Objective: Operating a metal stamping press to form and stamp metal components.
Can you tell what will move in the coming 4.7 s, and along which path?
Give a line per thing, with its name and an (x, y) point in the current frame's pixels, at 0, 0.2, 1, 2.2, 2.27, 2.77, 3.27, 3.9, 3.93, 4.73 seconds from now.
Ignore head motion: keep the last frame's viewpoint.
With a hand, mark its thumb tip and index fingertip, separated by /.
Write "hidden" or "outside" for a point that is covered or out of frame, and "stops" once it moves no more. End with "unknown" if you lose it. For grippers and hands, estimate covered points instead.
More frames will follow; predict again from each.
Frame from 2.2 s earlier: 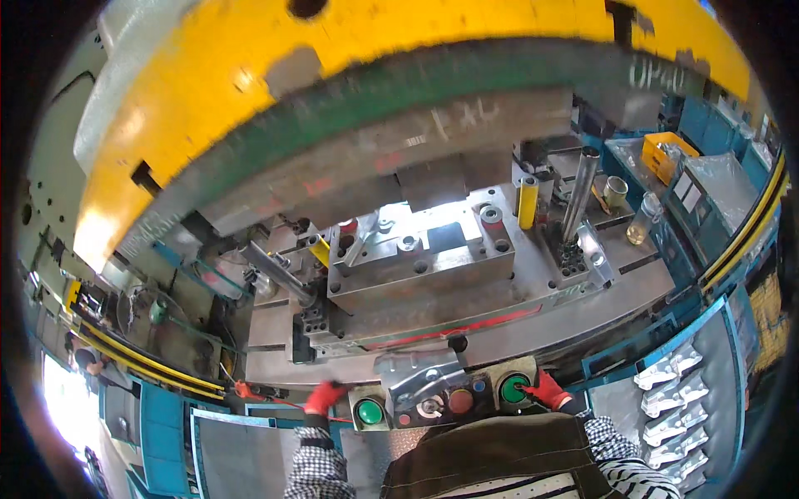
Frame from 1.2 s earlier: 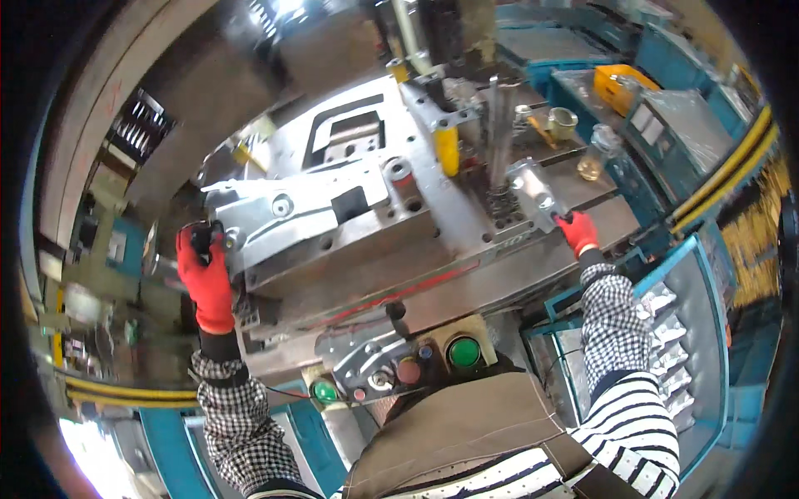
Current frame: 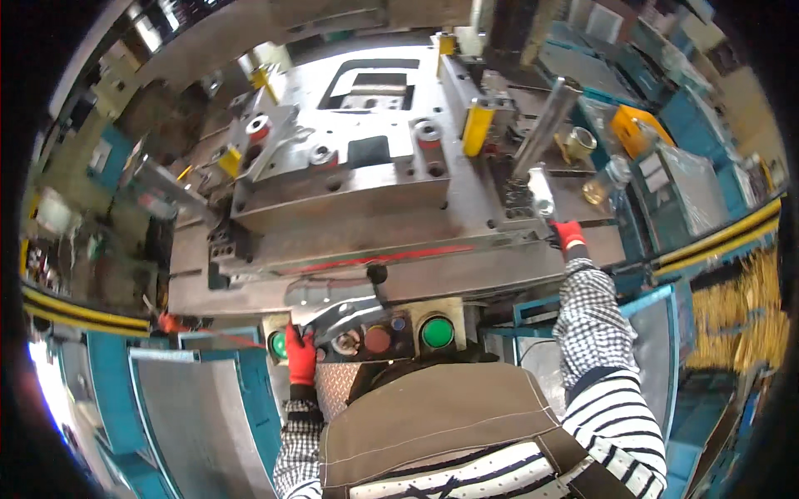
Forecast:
stamped silver metal bracket: (541, 193) (535, 207) (536, 206) (574, 266) (561, 274) (359, 110) (361, 119) (334, 131) stops
left hand: (307, 331)/(291, 314) (297, 335)/(282, 317) (297, 334)/(280, 317) (301, 335)/(287, 314) (300, 334)/(289, 313) (312, 333)/(285, 311) (273, 345)/(249, 333) (287, 344)/(270, 332) (285, 345)/(267, 332) (285, 343)/(263, 327)
right hand: (547, 222)/(554, 225) (539, 224)/(540, 228) (547, 235)/(551, 229) (608, 283)/(598, 274) (603, 285)/(591, 275) (420, 95)/(415, 107) (378, 120)/(388, 118) (445, 344)/(451, 320) (441, 342)/(450, 317) (435, 336)/(451, 312)

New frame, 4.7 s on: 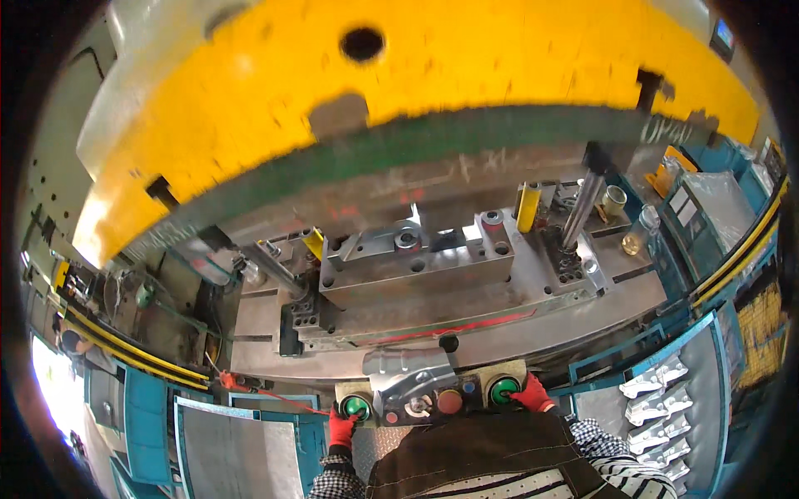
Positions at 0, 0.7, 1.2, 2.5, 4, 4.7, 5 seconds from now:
stamped silver metal bracket: (397, 237) (397, 237) (354, 222) (417, 377) (405, 385) (417, 385) (417, 385)
stamped silver metal bracket: (592, 262) (592, 262) (574, 263) (498, 274) (409, 215) stops
left hand: (358, 410)/(335, 396) (341, 402)/(336, 392) (346, 228)/(328, 214) (384, 400)/(367, 387) (388, 411)/(367, 386) (352, 412)/(336, 401) (351, 410)/(335, 399)
right hand: (503, 395)/(516, 372) (536, 367)/(539, 361) (591, 277)/(589, 284) (564, 289)/(558, 274) (438, 332)/(431, 317) (501, 395)/(521, 366) (500, 395)/(520, 368)

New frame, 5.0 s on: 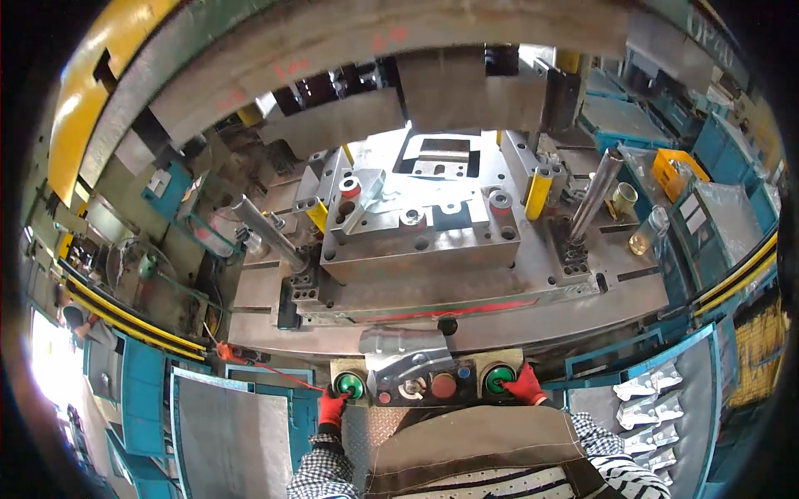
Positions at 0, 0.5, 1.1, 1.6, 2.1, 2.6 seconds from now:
stamped silver metal bracket: (416, 193) (416, 193) (416, 193) (418, 190) (380, 329) (413, 359)
left hand: (348, 386)/(333, 374) (349, 387)/(339, 379) (337, 292)/(328, 283) (379, 177)/(365, 164) (319, 313)/(310, 287) (380, 386)/(364, 375)
right hand: (496, 383)/(519, 358) (499, 382)/(518, 357) (505, 379)/(517, 356) (538, 384)/(548, 375) (515, 362)/(523, 340) (458, 364)/(460, 338)

